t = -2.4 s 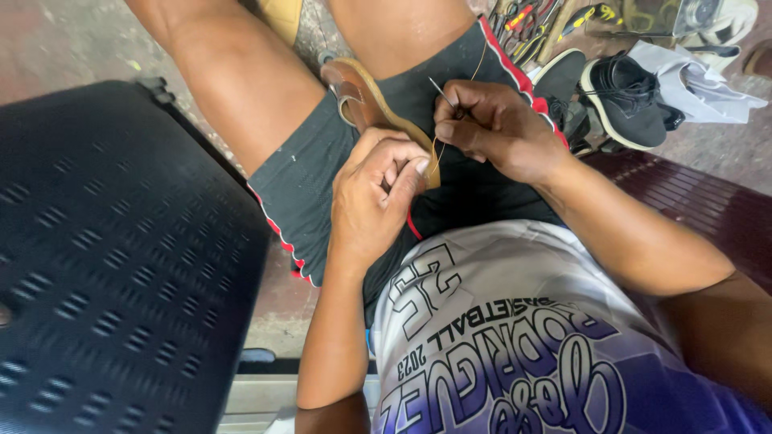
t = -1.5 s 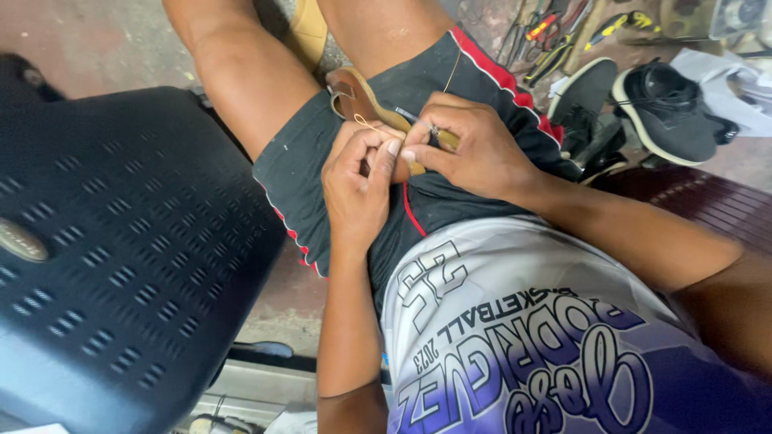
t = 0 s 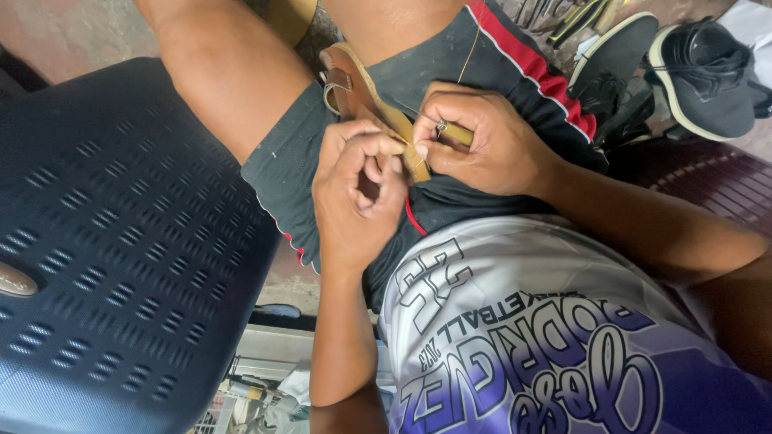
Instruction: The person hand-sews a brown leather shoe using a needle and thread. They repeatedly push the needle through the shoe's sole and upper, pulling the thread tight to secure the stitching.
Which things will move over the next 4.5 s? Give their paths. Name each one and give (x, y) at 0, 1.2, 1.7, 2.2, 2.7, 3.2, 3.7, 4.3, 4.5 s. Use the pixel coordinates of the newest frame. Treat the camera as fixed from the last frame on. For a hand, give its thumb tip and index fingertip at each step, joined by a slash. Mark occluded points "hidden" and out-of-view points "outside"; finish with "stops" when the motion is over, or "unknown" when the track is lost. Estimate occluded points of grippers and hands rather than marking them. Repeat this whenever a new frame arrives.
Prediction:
brown leather loafer: (368, 108) (359, 118) (362, 115) (356, 115) (378, 122) (398, 128) (396, 123) (387, 119) (380, 122)
wooden-handled sewing awl: (449, 131) (499, 152) (486, 147) (473, 142) (462, 137) (508, 164) (527, 151) (507, 155) (495, 158)
tan sewing thread: (408, 143) (433, 178) (447, 121) (438, 130) (443, 144) (486, 166) (500, 151) (366, 190) (329, 215)
left hand: (398, 161)/(396, 147) (425, 188)/(391, 130) (456, 203)/(379, 120) (453, 197)/(369, 105) (365, 169)/(354, 139) (429, 176)/(411, 177) (441, 170)/(422, 154) (339, 210)/(336, 217) (255, 231)/(265, 261)
right hand: (422, 151)/(426, 144) (454, 177)/(469, 169) (507, 70)/(510, 61) (507, 157)/(486, 141) (443, 187)/(428, 121) (466, 198)/(465, 140) (483, 192)/(482, 135) (456, 189)/(465, 136) (451, 192)/(459, 140)

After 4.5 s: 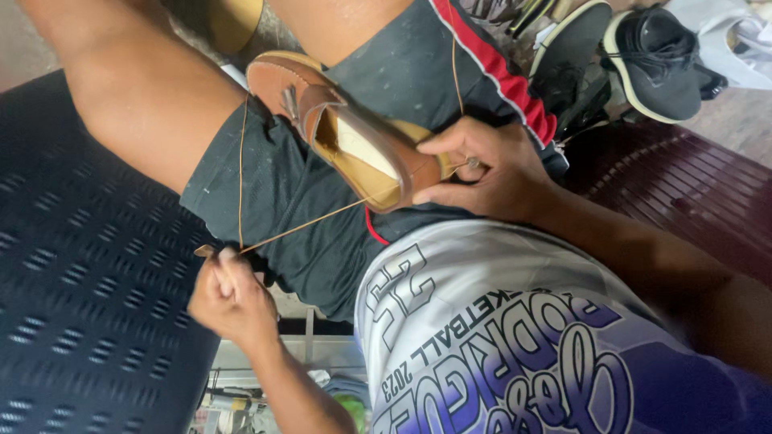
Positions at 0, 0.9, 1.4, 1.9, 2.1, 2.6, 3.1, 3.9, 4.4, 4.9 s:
wooden-handled sewing awl: (469, 164) (479, 161) (482, 160) (483, 159) (482, 162) (470, 173) (461, 170) (493, 147) (434, 130) (446, 111)
tan sewing thread: (302, 225) (288, 198) (296, 189) (330, 219) (313, 219) (266, 243) (277, 238) (427, 145) (397, 109) (387, 73)
left hand: (222, 247)/(234, 278) (408, 185)/(411, 170) (259, 210)/(253, 233) (259, 240)/(249, 249) (255, 235)/(257, 219) (395, 194)/(391, 185) (385, 186)/(386, 179) (417, 190)/(414, 178) (405, 199)/(404, 185) (408, 191)/(402, 180)
right hand: (427, 199)/(432, 147) (434, 204)/(437, 142) (435, 200)/(438, 141) (440, 200)/(442, 143) (439, 200)/(442, 144) (437, 212)/(434, 127) (446, 202)/(444, 144) (474, 135)/(485, 163) (401, 142)/(437, 155) (377, 112)/(412, 129)

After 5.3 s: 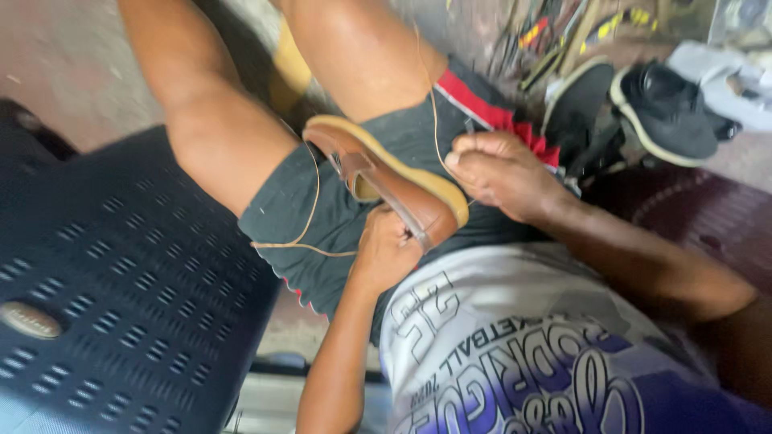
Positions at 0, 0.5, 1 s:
brown leather loafer: (388, 183) (392, 263) (421, 400)
wooden-handled sewing awl: (473, 140) (566, 203) (568, 342)
tan sewing thread: (439, 151) (471, 218) (552, 288)
left hand: (431, 230)/(430, 222) (424, 295)/(412, 275) (482, 417)/(475, 415)
right hand: (452, 159)/(482, 174) (545, 173)/(529, 183) (557, 330)/(515, 321)

